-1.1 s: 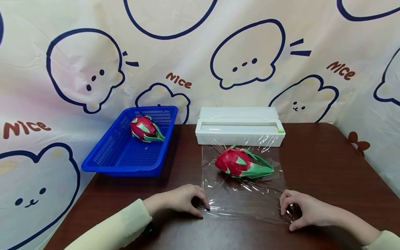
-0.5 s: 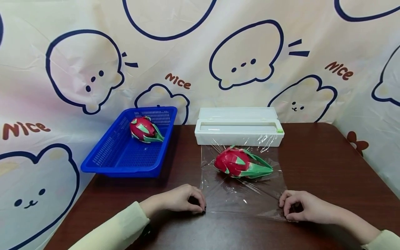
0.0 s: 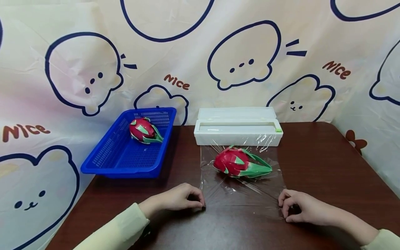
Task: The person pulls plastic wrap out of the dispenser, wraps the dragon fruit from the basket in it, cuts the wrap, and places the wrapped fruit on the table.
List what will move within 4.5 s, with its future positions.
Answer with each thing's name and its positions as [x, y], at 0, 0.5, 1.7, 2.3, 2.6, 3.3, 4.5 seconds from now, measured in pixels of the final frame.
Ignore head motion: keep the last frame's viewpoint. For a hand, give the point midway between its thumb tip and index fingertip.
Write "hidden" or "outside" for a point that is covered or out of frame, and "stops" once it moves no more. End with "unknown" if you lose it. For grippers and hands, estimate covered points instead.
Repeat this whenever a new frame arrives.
clear plastic wrap sheet: [242, 184] [242, 180] [240, 165] [240, 160] stops
left hand: [199, 207] [198, 202] [203, 158] [212, 145] [219, 142] [228, 145] [221, 142]
right hand: [281, 220] [281, 209] [274, 160] [259, 148] [251, 146] [241, 149] [244, 147]

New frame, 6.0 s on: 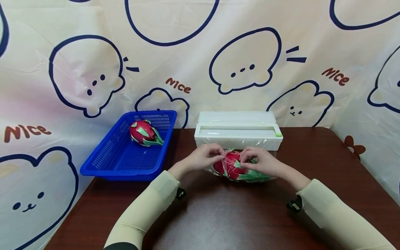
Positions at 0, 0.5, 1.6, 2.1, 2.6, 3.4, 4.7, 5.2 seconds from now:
right hand: [236, 166] [235, 163] [244, 158] [246, 164] [242, 166] [242, 164] [257, 160] [272, 169]

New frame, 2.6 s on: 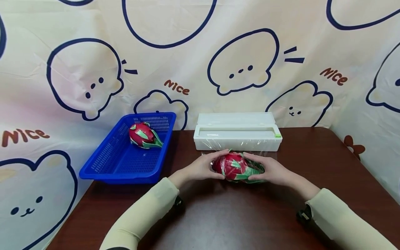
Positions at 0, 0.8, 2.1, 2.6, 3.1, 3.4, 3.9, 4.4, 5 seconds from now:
red and green dragon fruit: [238, 167] [238, 166] [239, 162] [240, 162] [239, 162] [239, 161] stops
clear plastic wrap sheet: [239, 165] [238, 164] [240, 161] [241, 161] [240, 160] [239, 159] stops
left hand: [223, 164] [225, 162] [226, 155] [224, 155] [224, 154] [224, 153] [226, 151] stops
right hand: [241, 167] [241, 165] [257, 161] [272, 169] [267, 164] [261, 164] [259, 164] [259, 158] [242, 154]

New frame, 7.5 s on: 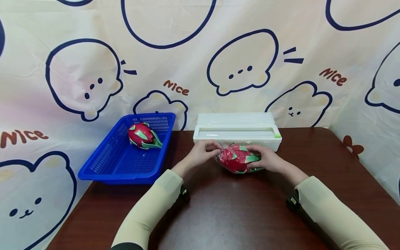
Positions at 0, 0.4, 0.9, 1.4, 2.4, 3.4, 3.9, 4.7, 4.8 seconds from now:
left hand: [218, 151] [219, 154] [219, 149] [227, 154] [228, 152] [226, 150] [226, 152] [222, 143] [221, 141]
right hand: [240, 157] [240, 157] [240, 154] [240, 153] [248, 152] [247, 150] [249, 150] [256, 144] [258, 141]

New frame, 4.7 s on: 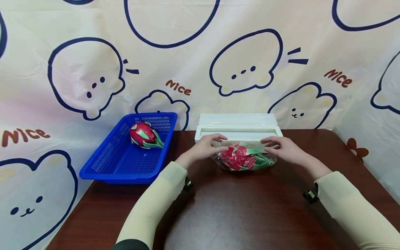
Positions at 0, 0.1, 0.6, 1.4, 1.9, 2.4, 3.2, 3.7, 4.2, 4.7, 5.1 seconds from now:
left hand: [224, 144] [223, 142] [226, 130] [234, 129] [251, 126] [259, 130] [265, 136] [268, 137] [273, 138] [275, 133] [277, 136]
right hand: [259, 146] [261, 142] [270, 127] [270, 135] stops

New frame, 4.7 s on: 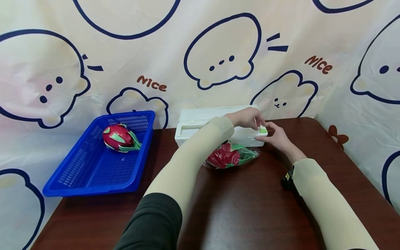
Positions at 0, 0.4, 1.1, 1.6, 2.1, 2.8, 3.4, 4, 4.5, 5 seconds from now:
small green cutter slider: [263, 130] [264, 130] [260, 131] [251, 132] [246, 132] [228, 133] [225, 134] [220, 134] [207, 134] [197, 135]
left hand: [258, 128] [260, 130] [257, 131] [247, 132] [242, 133] [225, 134] [222, 135] [217, 135] [203, 135] [193, 136]

